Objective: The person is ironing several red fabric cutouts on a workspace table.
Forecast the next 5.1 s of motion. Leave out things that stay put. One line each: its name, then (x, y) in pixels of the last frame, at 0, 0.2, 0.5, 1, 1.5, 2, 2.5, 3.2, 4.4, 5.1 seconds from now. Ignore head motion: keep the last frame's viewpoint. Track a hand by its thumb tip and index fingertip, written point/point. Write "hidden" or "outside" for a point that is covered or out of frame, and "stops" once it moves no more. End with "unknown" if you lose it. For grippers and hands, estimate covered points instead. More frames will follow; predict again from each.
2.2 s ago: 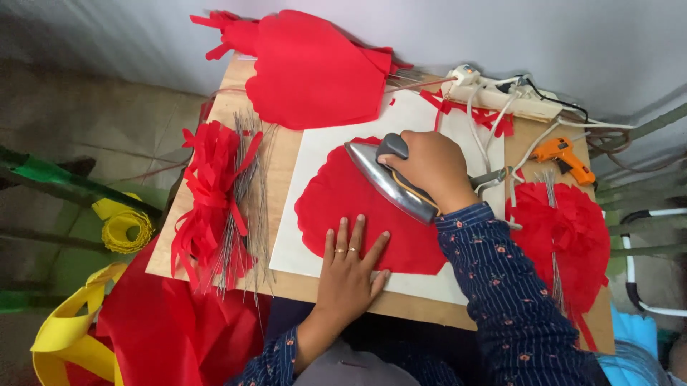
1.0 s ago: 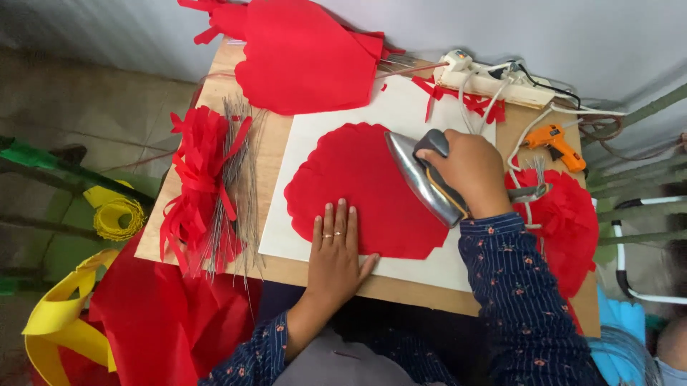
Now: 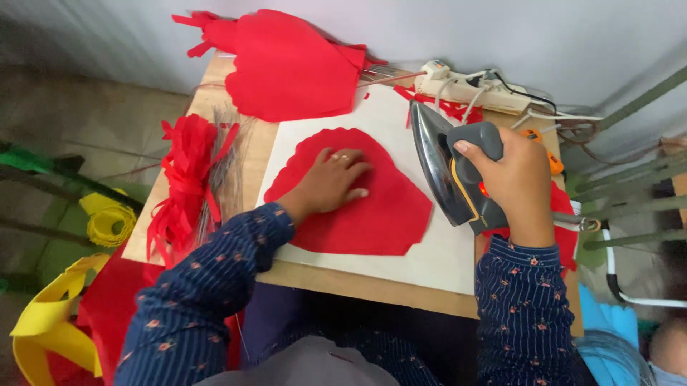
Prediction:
grey and silver clothes iron: (459, 166) (471, 164) (475, 164) (483, 169) (474, 165) (468, 165) (448, 162) (449, 166) (410, 181) (363, 195)
left hand: (368, 192)/(370, 165) (380, 192)/(383, 156) (380, 194)/(393, 159) (380, 187)/(398, 175) (358, 157)/(359, 159) (322, 196)/(291, 170) (300, 188)/(287, 178) (299, 203)/(267, 194) (287, 128)/(304, 123) (327, 160)/(342, 140)
right hand: (460, 141)/(481, 148) (475, 142)/(493, 146) (479, 142)/(495, 143) (489, 146)/(503, 152) (479, 145)/(497, 152) (472, 144)/(489, 150) (452, 139)/(471, 148) (449, 145)/(474, 154) (401, 177)/(421, 163) (344, 212)/(355, 189)

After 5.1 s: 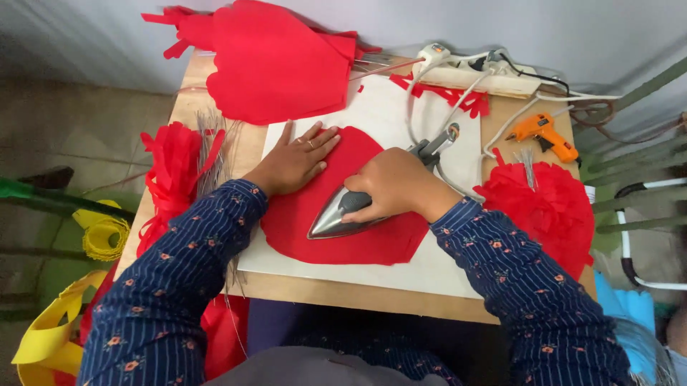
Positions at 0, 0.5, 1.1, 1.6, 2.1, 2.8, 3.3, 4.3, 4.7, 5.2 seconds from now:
grey and silver clothes iron: (365, 202) (395, 222) (363, 207) (368, 212) (390, 228) (376, 202) (381, 209) (419, 244) (413, 186) (405, 214)
left hand: (325, 163)/(339, 140) (326, 163)/(338, 137) (328, 154)/(343, 142) (332, 160)/(347, 141) (333, 160)/(347, 140) (331, 159)/(346, 140) (331, 161)/(346, 140) (334, 168)/(345, 140) (316, 165)/(327, 141) (303, 165)/(316, 124)
right hand: (346, 222)/(356, 195) (386, 257)/(397, 226) (353, 230)/(362, 202) (354, 237)/(366, 209) (382, 248)/(393, 220) (370, 228)/(384, 196) (373, 233)/(390, 209) (418, 271)/(418, 239) (402, 200)/(429, 178) (384, 227)/(419, 211)

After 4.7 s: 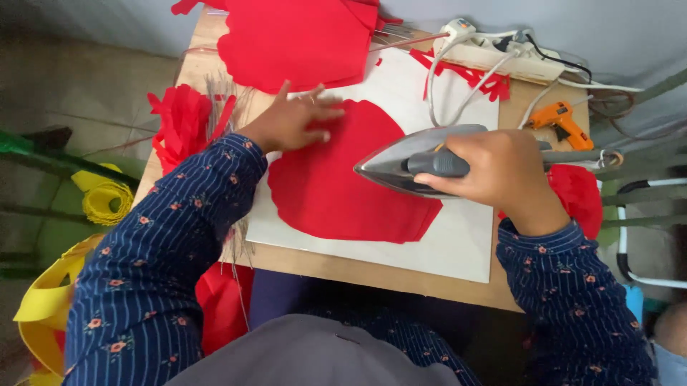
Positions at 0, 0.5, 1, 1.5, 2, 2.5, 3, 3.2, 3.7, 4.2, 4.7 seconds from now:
grey and silver clothes iron: (435, 164) (423, 193) (384, 196) (397, 230) (373, 198) (389, 227) (396, 189) (417, 214) (512, 173) (520, 174) (519, 176)
left hand: (331, 138)/(343, 113) (317, 137)/(335, 94) (333, 149)/(355, 130) (334, 153)/(352, 126) (325, 149)/(343, 127) (325, 151)/(344, 128) (329, 144)/(342, 119) (331, 145)/(343, 119) (299, 162)/(281, 163) (245, 26)/(258, 42) (237, 329)/(212, 306)
right hand: (423, 177)/(452, 157) (401, 204)/(438, 190) (356, 200)/(383, 181) (380, 258)/(394, 229) (348, 209)/(369, 183) (371, 257)/(387, 225) (378, 201)/(394, 177) (399, 234)/(415, 211) (557, 181)/(530, 197) (569, 200)/(533, 201) (567, 198)/(535, 207)

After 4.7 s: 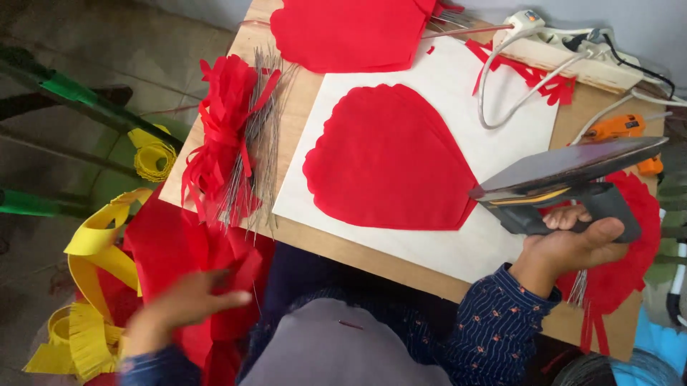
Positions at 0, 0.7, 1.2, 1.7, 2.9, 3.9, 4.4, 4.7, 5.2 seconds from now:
grey and silver clothes iron: (564, 188) (561, 191) (557, 188) (556, 192) (584, 201) (574, 193) (570, 201) stops
red scalloped fabric petal cutout: (385, 160) (385, 160) (385, 160) (385, 160) (387, 155) (389, 66) (301, 25) (316, 13) outside
left hand: (249, 295)/(230, 270) (136, 251)/(144, 269) (250, 303)/(256, 295) (187, 238)/(184, 228) (412, 219)/(406, 203) (347, 41)/(356, 40) outside unknown
right hand: (616, 219)/(576, 224) (609, 227)/(571, 222) (609, 222)/(565, 218) (608, 230)/(563, 225) (636, 247)/(587, 238) (624, 234)/(578, 228) (622, 241)/(575, 236) (622, 245)/(574, 242) (616, 242)/(572, 239)

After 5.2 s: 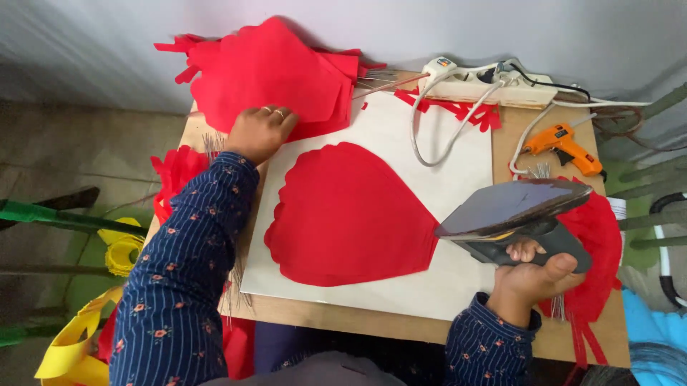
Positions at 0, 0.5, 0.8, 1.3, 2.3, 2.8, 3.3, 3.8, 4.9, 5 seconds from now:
grey and silver clothes iron: (515, 222) (512, 223) (500, 223) (375, 226) (372, 242) (382, 249) (364, 222) (382, 246) (487, 190) (487, 187)
red scalloped fabric petal cutout: (268, 77) (279, 82) (277, 93) stops
left hand: (284, 118)/(290, 116) (304, 128)/(306, 113) (285, 146)/(294, 138) (269, 150)/(301, 152) (309, 175)/(333, 163) (309, 174)/(333, 162) (332, 185)/(355, 160) (334, 186)/(355, 162) (282, 211)/(281, 211) (287, 210)/(283, 212)
right hand: (566, 257)/(533, 256) (563, 256)/(528, 259) (544, 252)/(524, 253) (349, 230)/(384, 214) (359, 259)/(383, 233) (373, 280)/(395, 254) (351, 237)/(374, 215) (374, 270)/(397, 246) (532, 204)/(508, 214) (531, 201)/(508, 213)

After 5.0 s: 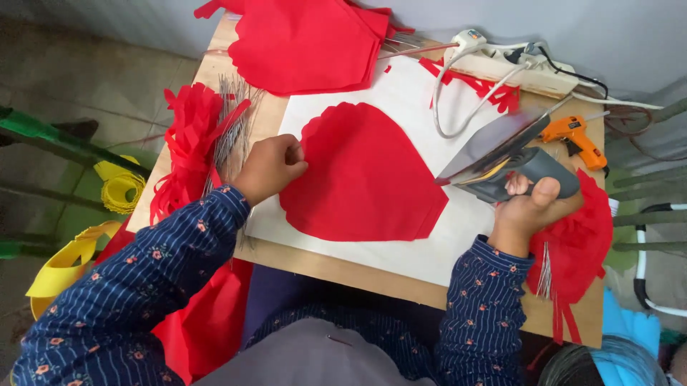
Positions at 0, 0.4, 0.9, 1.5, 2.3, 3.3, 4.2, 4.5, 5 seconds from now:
grey and silver clothes iron: (507, 161) (503, 163) (502, 160) (503, 162) (504, 156) (506, 155) (527, 154) (442, 150) (408, 184)
red scalloped fabric petal cutout: (361, 175) (356, 171) (348, 173) (351, 174) (344, 173) (344, 172) (361, 183) stops
left hand: (302, 163)/(299, 165) (316, 170)/(306, 165) (284, 178)/(290, 174) (294, 159)/(297, 153) (400, 233)/(395, 215) (409, 227)/(403, 216) (422, 275)/(428, 251) (403, 313)/(418, 264) (392, 277)/(410, 250)
right hand: (550, 176)/(522, 190) (546, 175)/(518, 187) (547, 173)/(520, 181) (548, 174)/(519, 186) (552, 166)/(525, 178) (558, 167)/(531, 178) (573, 181)/(543, 188) (446, 176)/(488, 156) (391, 195)/(416, 167)

